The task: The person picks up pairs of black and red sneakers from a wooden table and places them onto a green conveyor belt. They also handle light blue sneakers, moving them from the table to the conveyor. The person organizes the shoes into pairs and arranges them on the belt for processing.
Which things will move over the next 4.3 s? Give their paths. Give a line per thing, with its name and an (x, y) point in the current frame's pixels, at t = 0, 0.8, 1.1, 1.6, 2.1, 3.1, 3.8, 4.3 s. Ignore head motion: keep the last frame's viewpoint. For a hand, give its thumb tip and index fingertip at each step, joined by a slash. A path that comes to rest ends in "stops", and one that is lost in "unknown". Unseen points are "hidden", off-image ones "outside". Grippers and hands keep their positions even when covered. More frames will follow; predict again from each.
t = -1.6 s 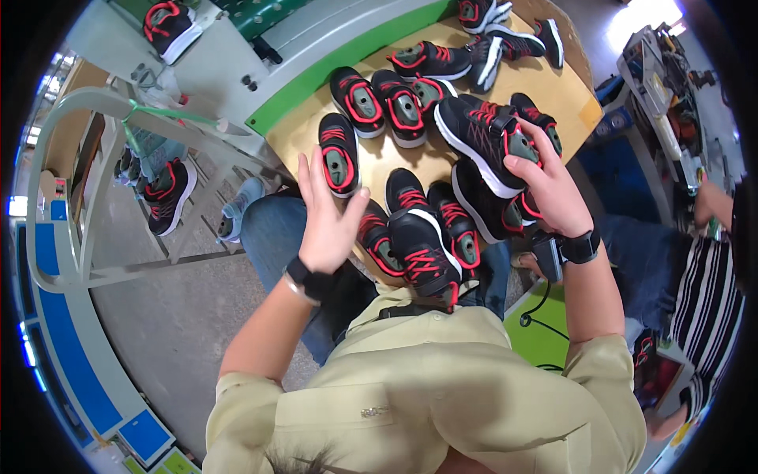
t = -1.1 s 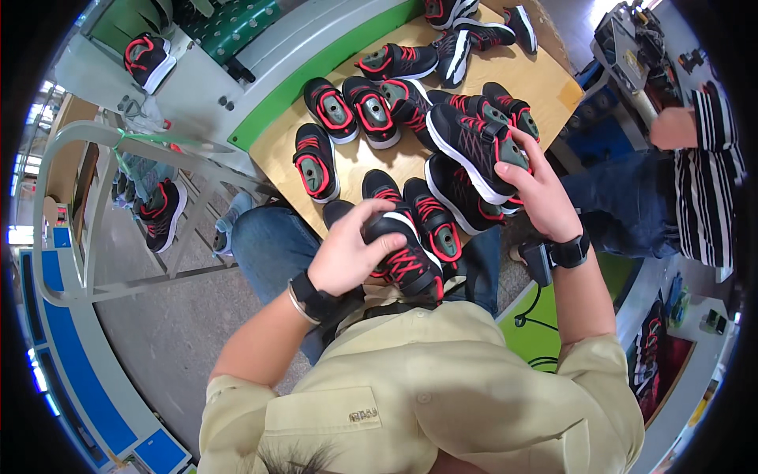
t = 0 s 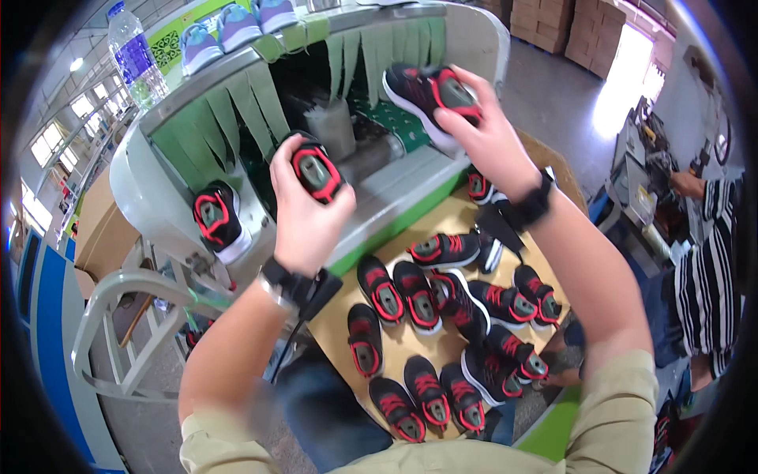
black and red sneaker: (315, 169) hidden hidden (302, 135) hidden hidden hidden hidden
black and red sneaker: (397, 409) (397, 409) (401, 410) (386, 397) (395, 420) (407, 423) (407, 423) (423, 428)
black and red sneaker: (426, 391) (426, 391) (426, 391) (426, 391) (426, 391) (409, 355) (301, 158) hidden
black and red sneaker: (490, 373) (490, 373) (490, 373) (490, 373) (490, 373) (480, 332) hidden hidden
black and red sneaker: (365, 340) (365, 340) (365, 340) (371, 324) (369, 329) hidden (371, 338) (371, 338)
left hand: (340, 190)/(301, 140) (387, 432)/(375, 401) (413, 422)/(384, 380) (383, 336)/(355, 308) (383, 350)/(344, 311) (406, 390)/(396, 323) (344, 301)/(332, 254) (405, 437)/(425, 409)
right hand: (444, 113)/(453, 73) (510, 419)/(505, 385) (446, 436)/(445, 409) (403, 419)/(381, 393) (412, 443)/(389, 419) (490, 370)/(512, 311) (459, 203)/(445, 152) (522, 411)/(524, 385)

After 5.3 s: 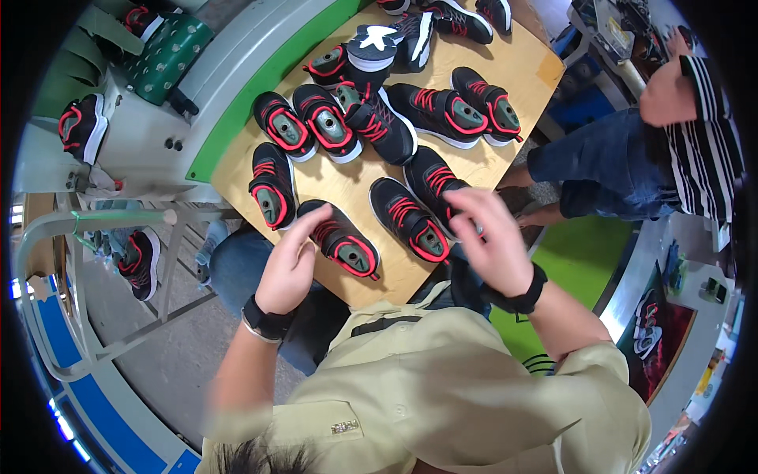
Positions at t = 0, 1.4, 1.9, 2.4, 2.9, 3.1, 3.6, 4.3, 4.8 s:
black and red sneaker: (438, 187) (438, 187) (430, 184) (409, 235) stops
black and red sneaker: (272, 185) (272, 185) (280, 186) (265, 184) (260, 182) (253, 183) (250, 177) stops
black and red sneaker: (284, 126) (284, 126) (284, 126) (284, 126) (296, 173) (307, 196) stops
black and red sneaker: (377, 121) (377, 121) (377, 121) (377, 121) (377, 121) (377, 121) (377, 121) (285, 116) (337, 276)
black and red sneaker: hidden (384, 45) (384, 45) (384, 45) (384, 45) (384, 45) (446, 140) (437, 177) (453, 193)
left hand: (311, 251)/(329, 214) (232, 114)/(199, 68) (295, 196)/(275, 173) (241, 198)/(228, 186) (284, 198)/(247, 179) (275, 198)/(239, 181) (312, 156)/(325, 108) (284, 166)/(250, 126) (345, 292)/(319, 256)
right hand: (453, 233)/(452, 192) outside (438, 220)/(430, 183) (345, 189)/(337, 142) (298, 199)/(304, 172) (334, 113)/(351, 77) (483, 163)/(477, 128) (463, 198)/(458, 163) (484, 224)/(479, 187)

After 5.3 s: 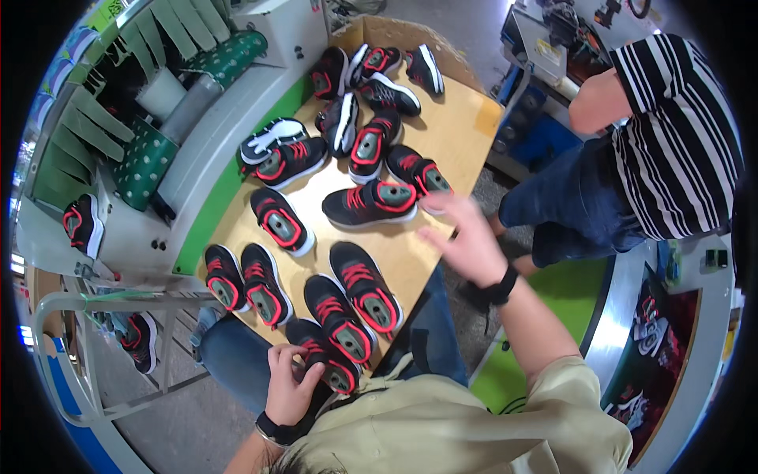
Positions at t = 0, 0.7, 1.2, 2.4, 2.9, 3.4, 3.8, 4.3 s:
black and red sneaker: (225, 277) (225, 277) (225, 277) (225, 277) (227, 275) (215, 272) (224, 276) (215, 239)
black and red sneaker: (322, 355) (310, 345) stops
black and red sneaker: (390, 95) (397, 94) (447, 187) (461, 189) (448, 189) (343, 140) (439, 144) (444, 195)
black and red sneaker: (379, 60) (379, 60) (379, 60) (379, 60) (379, 60) (379, 60) (379, 60) (398, 76)
left hand: (319, 366)/(304, 353) (344, 237)/(344, 216) (331, 359)/(305, 327) (229, 290)/(205, 290) (243, 288)/(215, 277) (226, 284)/(198, 273) (237, 293)/(211, 275) (247, 265)/(230, 239)
right hand: (420, 242)/(422, 208) (408, 115)/(414, 93) (427, 135)/(435, 122) (452, 216)/(469, 178) (444, 205)/(465, 171) (345, 149)/(354, 95) (426, 155)/(448, 125) (376, 76)/(402, 63)

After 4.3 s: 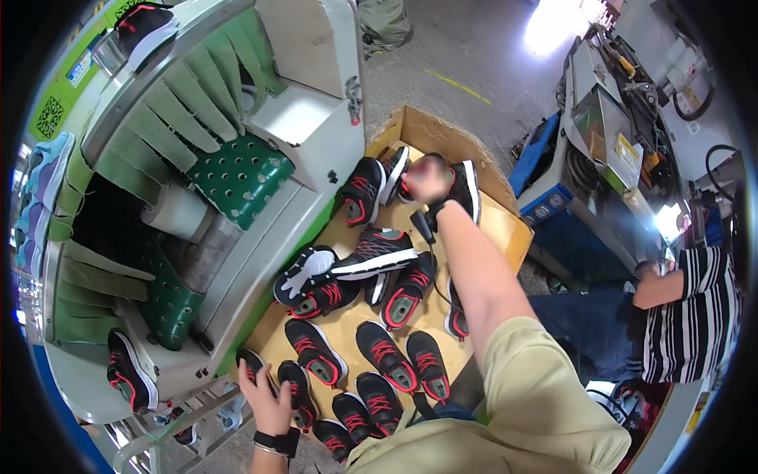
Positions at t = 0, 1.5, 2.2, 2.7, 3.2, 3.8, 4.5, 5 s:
black and red sneaker: (457, 313) (281, 190) (184, 159) (184, 159) (184, 159) (184, 159) hidden hidden
black and red sneaker: (424, 178) (164, 324) (122, 269) (122, 269) (122, 269) (122, 269) hidden hidden
black and red sneaker: hidden hidden (382, 203) (425, 213) (455, 292) stops
black and red sneaker: (374, 254) (374, 254) (374, 254) (374, 254) (374, 254) (374, 254) (345, 341) (310, 385)
left hand: (284, 388)/(266, 368) (206, 329)/(158, 311) (268, 398)/(253, 381) (302, 418)/(289, 402) (301, 426)/(288, 412) (287, 422)/(278, 408) (381, 388)/(312, 337) (360, 401)/(296, 381)
right hand: (401, 177)/(428, 157) (299, 239)/(302, 156) (419, 159)/(427, 143) (434, 234)/(433, 199) (408, 293)/(391, 264) (455, 238)/(457, 238) (359, 363)/(369, 328) (361, 412)/(351, 402)

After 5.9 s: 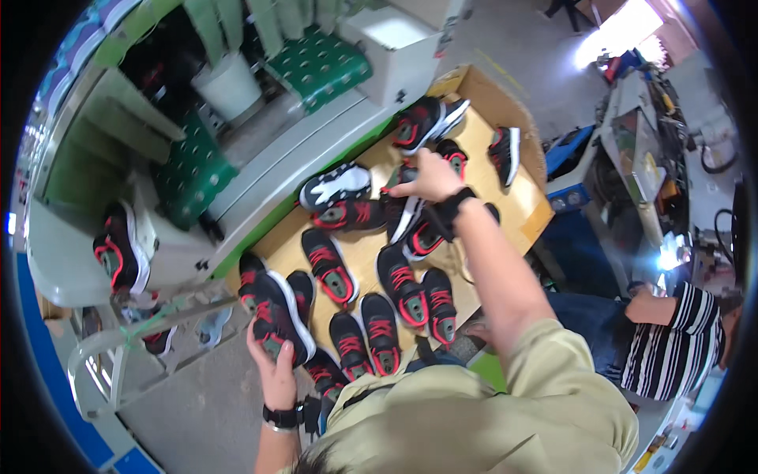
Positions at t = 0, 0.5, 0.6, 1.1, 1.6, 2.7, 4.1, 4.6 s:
black and red sneaker: (281, 315) (284, 294) (281, 294) (298, 298) (298, 273) (294, 348) (364, 316) outside
black and red sneaker: (403, 204) (410, 225) (404, 234) (365, 212) (358, 265) (310, 315) (378, 280) outside
left hand: (287, 346)/(257, 318) (299, 320)/(262, 294) (301, 321)/(260, 296) (334, 324)/(291, 298) (276, 288)/(268, 270) (314, 370)/(276, 348) (333, 334)/(332, 300) (311, 334)/(307, 315)
right hand: (395, 193)/(420, 158) (409, 255)/(429, 239) (372, 277)/(373, 254) (391, 224)/(366, 194) (371, 328)/(355, 303) (329, 358)/(317, 337) (387, 353)/(383, 294) outside

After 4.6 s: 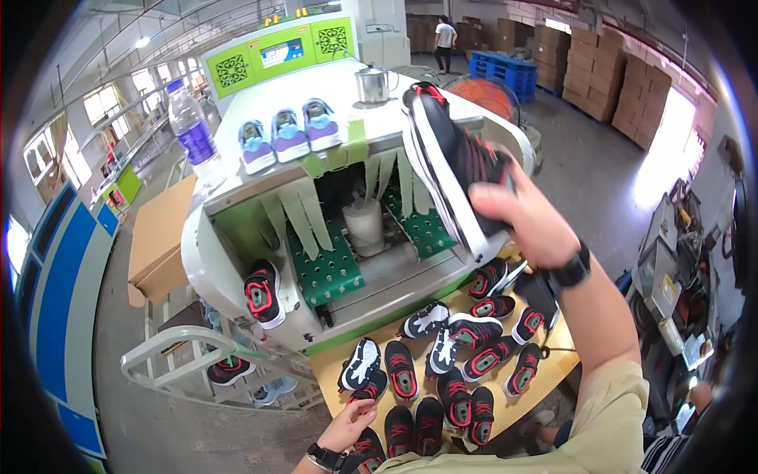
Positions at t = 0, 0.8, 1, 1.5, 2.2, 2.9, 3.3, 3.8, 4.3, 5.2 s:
black and red sneaker: (369, 449) (369, 449) (369, 449) (369, 449) (369, 449) (369, 449) (369, 449) (369, 449) (368, 448) (386, 462)
black and red sneaker: (448, 175) (382, 109) (373, 104) (368, 104) (360, 104) hidden hidden hidden hidden hidden
black and red sneaker: (474, 160) (453, 101) (436, 97) hidden hidden hidden hidden hidden hidden hidden
black and red sneaker: hidden hidden hidden hidden (552, 343) (549, 382) (544, 381) (537, 387) (531, 390) (530, 293)
left hand: (374, 413)/(374, 401) (368, 427)/(366, 414) (373, 421)/(371, 408) (361, 422)/(360, 410) (386, 432)/(385, 420) (435, 414)/(437, 399) (505, 376)/(508, 368) (343, 424)/(339, 415) (359, 453)/(353, 443) (383, 440)/(366, 404)
right hand: (473, 193)/(469, 153) (372, 116)/(396, 97) (368, 114)/(393, 84) (555, 360)/(552, 340) (524, 420)/(536, 411) (534, 398)/(559, 389) (517, 402)/(543, 393) (521, 401)/(542, 393) (522, 401)/(537, 392) (501, 432)/(516, 412)

